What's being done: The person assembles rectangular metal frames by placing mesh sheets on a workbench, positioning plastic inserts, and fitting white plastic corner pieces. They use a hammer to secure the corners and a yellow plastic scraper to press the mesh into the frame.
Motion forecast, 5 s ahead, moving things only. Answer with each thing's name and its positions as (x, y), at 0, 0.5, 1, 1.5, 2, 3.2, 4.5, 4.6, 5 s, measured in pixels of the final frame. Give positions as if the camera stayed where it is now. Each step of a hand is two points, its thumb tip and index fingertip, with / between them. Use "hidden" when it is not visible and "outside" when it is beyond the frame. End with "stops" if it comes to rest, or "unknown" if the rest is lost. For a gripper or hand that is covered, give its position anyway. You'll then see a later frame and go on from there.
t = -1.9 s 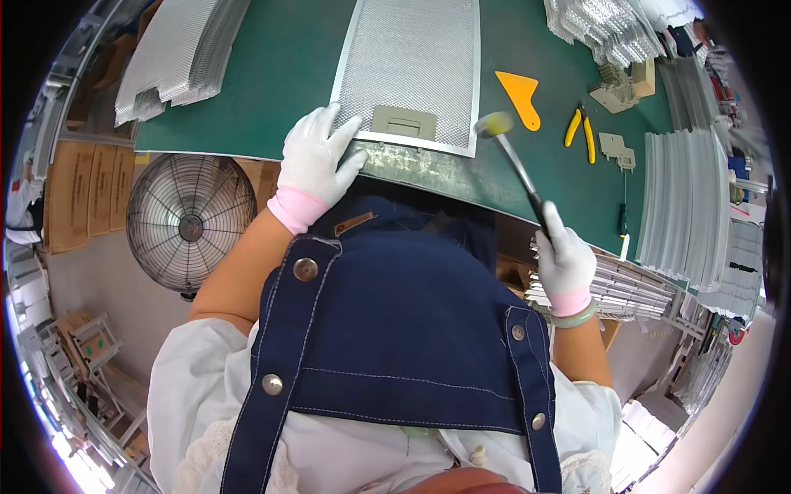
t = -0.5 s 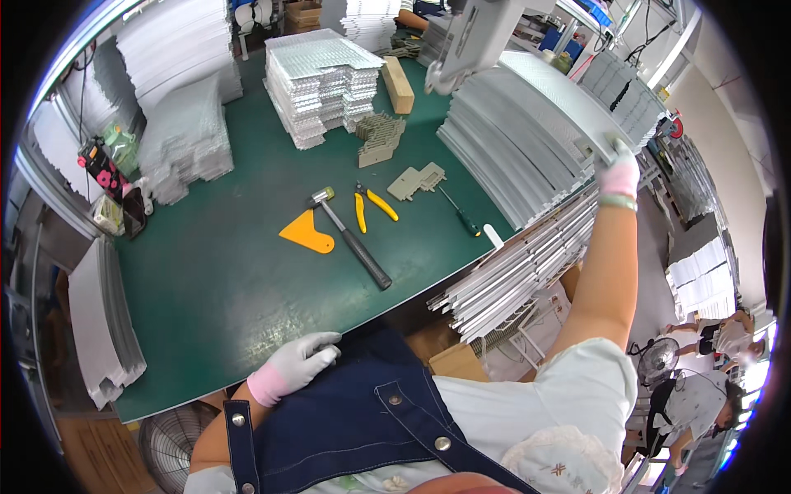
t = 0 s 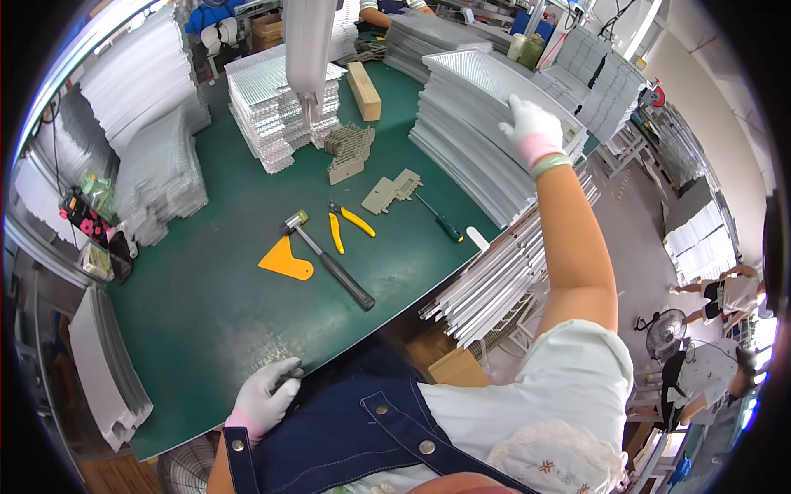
fine notched mesh sheet: (96, 368) (96, 368) (96, 368) (95, 381) (85, 359) (215, 303) hidden hidden hidden
corrugated notched mesh sheet: (156, 167) (156, 167) (156, 167) (156, 167) (156, 167) (148, 176) (226, 319) (227, 317) (224, 311)
left hand: (293, 383)/(294, 363) (269, 398)/(273, 377) (104, 413)/(94, 411) (108, 424)/(96, 423) (94, 412)/(92, 404) (117, 180)/(106, 185) (212, 345)/(195, 350) stops
right hand: (508, 122)/(518, 100) (509, 116)/(523, 107) (337, 325)/(327, 303) (332, 313)/(323, 290) (315, 282)/(307, 253) (168, 152)/(189, 128) (264, 304)/(274, 278) stops

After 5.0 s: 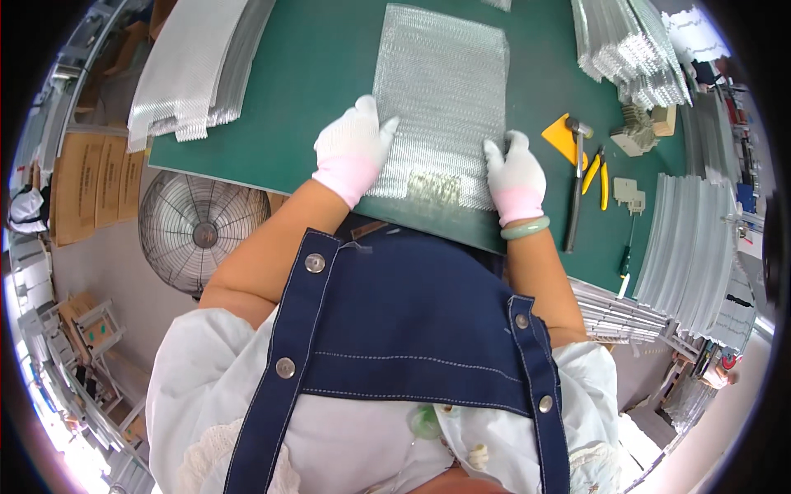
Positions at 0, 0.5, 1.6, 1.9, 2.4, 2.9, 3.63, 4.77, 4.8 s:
shiny notched mesh sheet: (653, 23) (653, 23) (653, 23) (653, 23) (653, 23) (653, 23) outside outside (523, 7)
left hand: (396, 120)/(366, 106) (395, 123)/(370, 106) (408, 141)/(394, 93) (406, 143)/(393, 95) (409, 141)/(393, 94) (409, 140)/(389, 103) (411, 141)/(389, 107) outside outside
right hand: (489, 143)/(512, 135) (489, 145)/(511, 138) (505, 42)/(513, 43) (496, 56)/(515, 54) (637, 23)/(660, 39) unknown

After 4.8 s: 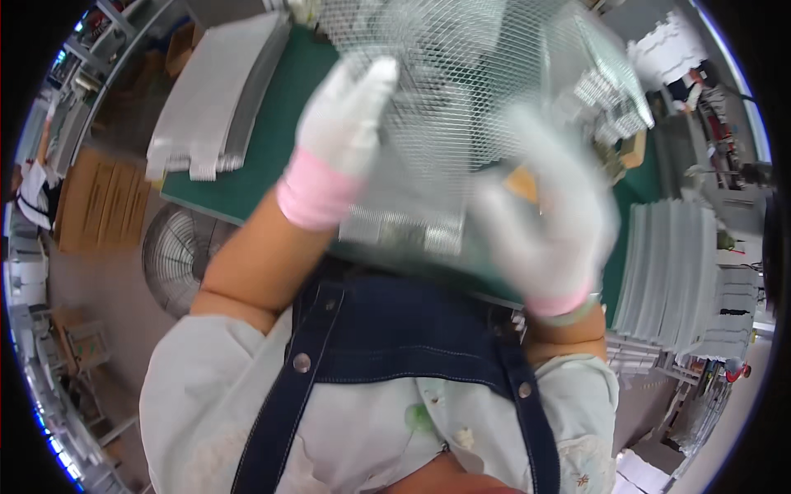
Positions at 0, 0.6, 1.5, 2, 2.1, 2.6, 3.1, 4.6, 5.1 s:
shiny notched mesh sheet: (451, 74) (416, 167) (411, 170) (409, 169) (411, 171) (412, 165) (408, 181) (402, 213) (400, 219)
grey plastic latch insert: (591, 224) (591, 224) (591, 224) (591, 224) (591, 224) (591, 224) (591, 224) (405, 287) (404, 292)
left hand: (392, 71)/(407, 61) (391, 148)/(351, 129) (384, 148)/(355, 137) (381, 149)/(350, 143) (384, 150)/(352, 144) (389, 165)/(351, 138) (374, 256)/(381, 219) (368, 253)/(378, 252) (369, 258)/(380, 260)
right hand: (479, 188)/(484, 114) (446, 193)/(484, 172) (438, 189)/(475, 178) (433, 190)/(469, 192) (433, 190)/(469, 191) (436, 211)/(478, 184) (409, 279)/(431, 227) (411, 285)/(405, 280) (412, 289)/(404, 284)

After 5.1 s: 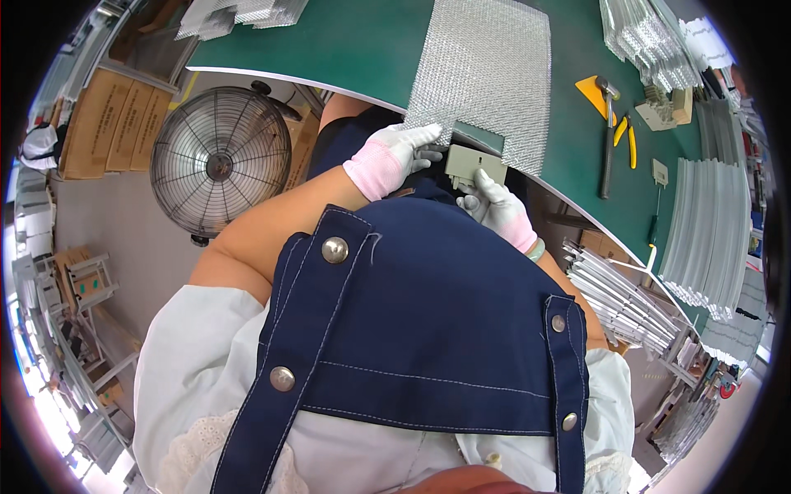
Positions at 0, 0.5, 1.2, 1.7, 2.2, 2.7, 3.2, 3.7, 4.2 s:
shiny notched mesh sheet: (484, 78) (482, 79) (486, 75) (492, 75) (493, 88) (495, 98) (495, 88) (504, 73) (503, 90)
grey plastic latch insert: (476, 168) (473, 155) (470, 148) (474, 149) (477, 144) (486, 173) (488, 162) (492, 157) (487, 164)
left hand: (437, 126)/(444, 136) (441, 143)/(450, 150) (443, 140)/(442, 151) (442, 148)/(424, 163) unknown
right hand: (481, 171)/(470, 167) (476, 159)/(463, 157) (514, 161)/(501, 158) (498, 180)/(475, 192) (480, 142)/(453, 151) (488, 172)/(466, 181) (483, 165)/(464, 174) (530, 107)/(561, 93) (518, 110)/(557, 100)

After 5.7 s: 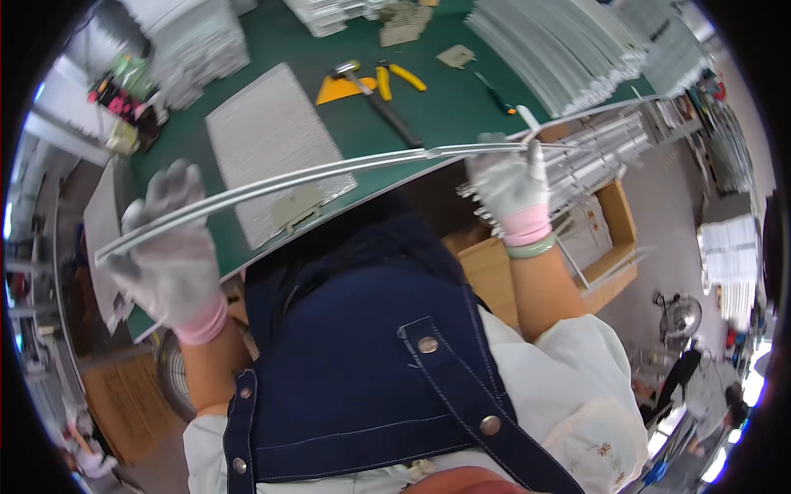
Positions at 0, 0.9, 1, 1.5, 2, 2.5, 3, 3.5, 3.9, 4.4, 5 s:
shiny notched mesh sheet: (277, 151) (277, 151) (277, 151) (277, 164) (283, 181) (287, 184) (288, 180) (291, 190) (280, 184) (284, 183) (281, 188)
grey plastic latch insert: (297, 206) (297, 206) (297, 206) (305, 218) (314, 237) (318, 240) (322, 236) (327, 251) (314, 236) stops
aluminium frame strip: (371, 162) (319, 311) (328, 300) (336, 277) (341, 290) (346, 283) (343, 284) (346, 285) (332, 277) stops
left hand: (110, 262)/(131, 211) (245, 270)/(257, 242) (243, 252)/(242, 237) (261, 251)/(249, 272) (263, 273)/(274, 269) (268, 272)/(278, 276) (271, 266)/(276, 274) (280, 286)/(283, 288) (266, 273)/(266, 257) (266, 266)/(274, 262) (269, 276)/(271, 268)
right hand: (536, 141)/(506, 136) (433, 222)/(463, 149) (369, 206)/(356, 152) (354, 192)/(364, 173) (367, 213)/(378, 190) (377, 203)/(381, 205) (369, 208)/(371, 207) (368, 224)/(371, 223) (363, 205)/(360, 205) stops

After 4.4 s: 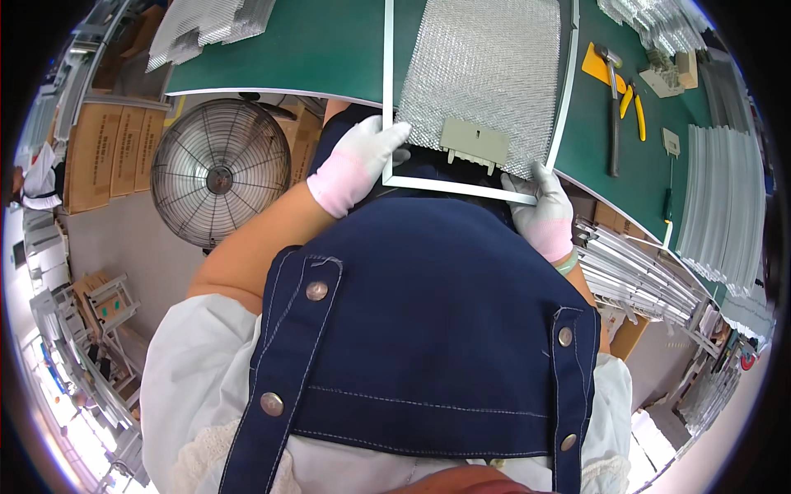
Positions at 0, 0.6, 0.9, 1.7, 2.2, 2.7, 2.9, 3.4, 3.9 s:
shiny notched mesh sheet: (484, 72) (476, 73) (486, 67) (481, 73) (485, 70) (480, 93) (477, 94) stops
grey plastic latch insert: (475, 143) (472, 149) (473, 140) (475, 146) (471, 144) (473, 161) (468, 159) (460, 156) (453, 161)
aluminium frame strip: (460, 188) (458, 193) (459, 187) (457, 188) (461, 184) (460, 183) (458, 182) (449, 178) (444, 184)
left hand: (409, 125)/(411, 126) (398, 135)/(403, 128) (407, 113)/(416, 114) (408, 136)/(402, 147) (408, 114)/(415, 110) (421, 120)/(429, 114) (421, 122)/(424, 114) (416, 111)/(421, 104) (407, 130)/(418, 131)
right hand: (541, 165)/(533, 161) (538, 166)/(530, 158) (539, 164)/(531, 155) (538, 168)/(530, 161) (536, 166)/(528, 158) (533, 162)/(526, 152) (522, 166)/(513, 157) (504, 174)/(491, 176) (521, 184)/(511, 180)

